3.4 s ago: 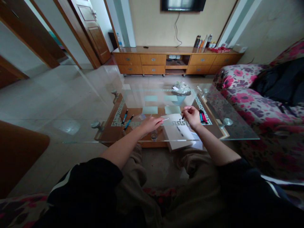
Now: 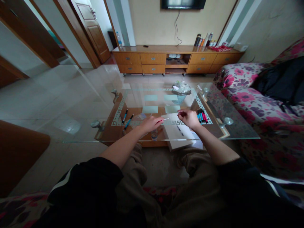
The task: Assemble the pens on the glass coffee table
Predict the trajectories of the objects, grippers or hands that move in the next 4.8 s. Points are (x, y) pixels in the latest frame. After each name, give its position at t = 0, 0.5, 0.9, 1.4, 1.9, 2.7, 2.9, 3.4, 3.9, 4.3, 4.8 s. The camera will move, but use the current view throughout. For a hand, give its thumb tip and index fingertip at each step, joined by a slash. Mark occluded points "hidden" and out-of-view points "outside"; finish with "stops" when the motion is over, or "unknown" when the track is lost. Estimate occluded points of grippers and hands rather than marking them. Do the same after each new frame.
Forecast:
thin white pen refill: (166, 119) (166, 119) (166, 119) (167, 120) (167, 119) (181, 111) (181, 112) (177, 117) (175, 119) hidden hidden
left hand: (162, 122)/(164, 121) (163, 122)/(164, 121) (163, 122)/(164, 121) (163, 123)/(164, 121) (163, 123)/(165, 122) (163, 123)/(164, 121) (164, 123)/(165, 121) (163, 123)/(165, 121) (163, 123)/(165, 121) (163, 119)/(165, 118) (163, 115)/(163, 118)
right hand: (179, 116)/(177, 113) (179, 121)/(177, 119) (179, 121)/(177, 119) (169, 121)/(169, 119) (170, 119)/(170, 118) (179, 114)/(180, 112) (178, 116)/(178, 113) (177, 120)/(175, 117) (177, 122)/(174, 119) (176, 120)/(174, 118) (166, 126)/(163, 123)

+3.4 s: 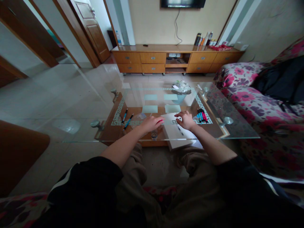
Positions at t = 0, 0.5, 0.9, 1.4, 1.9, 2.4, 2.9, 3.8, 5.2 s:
pink pen barrel: (160, 121) (160, 121) (160, 118) (161, 120) (164, 120) (164, 118) (166, 119) (166, 123) (166, 123)
left hand: (163, 122)/(165, 120) (163, 122)/(164, 120) (163, 118)/(165, 117) (163, 115)/(163, 118) (164, 119)/(164, 119) (162, 116)/(162, 116) (162, 119)/(161, 118) (165, 128)/(163, 129) (163, 126)/(164, 126)
right hand: (177, 119)/(175, 117) (177, 121)/(174, 118) (176, 119)/(173, 118) (166, 126)/(162, 122) (166, 123)/(162, 121) (167, 121)/(163, 120) (168, 123)/(164, 120) (177, 111)/(175, 112) (182, 112)/(179, 111)

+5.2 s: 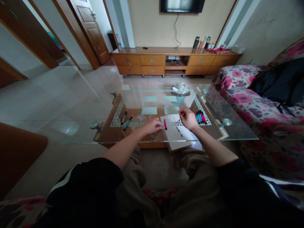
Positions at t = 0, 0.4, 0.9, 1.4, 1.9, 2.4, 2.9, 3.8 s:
left hand: (163, 128)/(164, 127) (161, 125)/(162, 126) (161, 120)/(161, 119) (161, 118)/(161, 118) (163, 118)/(164, 118) (164, 118)/(164, 120) (164, 120)/(165, 117) (165, 123)/(165, 124)
right hand: (181, 114)/(178, 113) (166, 128)/(164, 126) (169, 126)/(168, 123) (167, 121)/(169, 119) (164, 126)/(163, 125) (164, 126)/(164, 125) (165, 123)/(165, 122) (176, 112)/(175, 110)

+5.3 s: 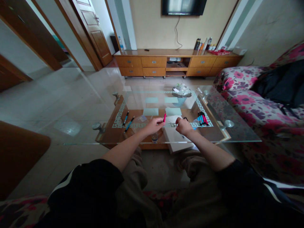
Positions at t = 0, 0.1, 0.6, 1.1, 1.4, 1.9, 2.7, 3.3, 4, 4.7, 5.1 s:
thin white pen refill: hidden hidden (175, 118) (180, 113) (181, 112) (177, 114) (178, 115) (177, 115) (177, 115) (172, 117) (171, 117)
right hand: (179, 128)/(177, 124) (179, 128)/(177, 124) (176, 124)/(175, 122) (177, 113)/(179, 112) (179, 110)/(180, 111) (175, 114)/(176, 115) (175, 114)/(177, 117) (175, 114)/(175, 118) (174, 114)/(174, 118) (171, 117)/(171, 120) (170, 118)/(171, 120)

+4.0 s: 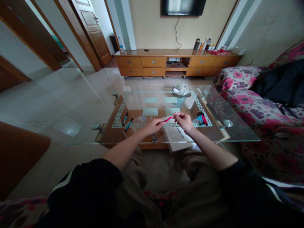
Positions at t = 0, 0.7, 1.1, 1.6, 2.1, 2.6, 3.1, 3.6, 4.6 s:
thin white pen refill: (176, 115) (171, 117) (170, 117) (169, 114) stops
right hand: (173, 114)/(174, 118) (170, 117)/(170, 120) (169, 118)/(170, 120) (171, 116)/(170, 117) (192, 110)/(190, 108) (189, 121)/(186, 115) (187, 123)/(184, 115) (187, 121)/(185, 118) (185, 122)/(185, 119)

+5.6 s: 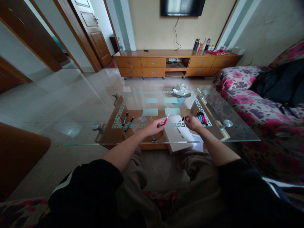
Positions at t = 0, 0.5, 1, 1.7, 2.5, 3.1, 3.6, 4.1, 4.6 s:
right hand: (185, 122)/(185, 119) (185, 122)/(185, 119) (185, 122)/(185, 119) (185, 122)/(185, 119) (185, 122)/(185, 119) (185, 123)/(185, 119) (185, 122)/(185, 120) (188, 119)/(187, 117) (189, 114)/(187, 113)

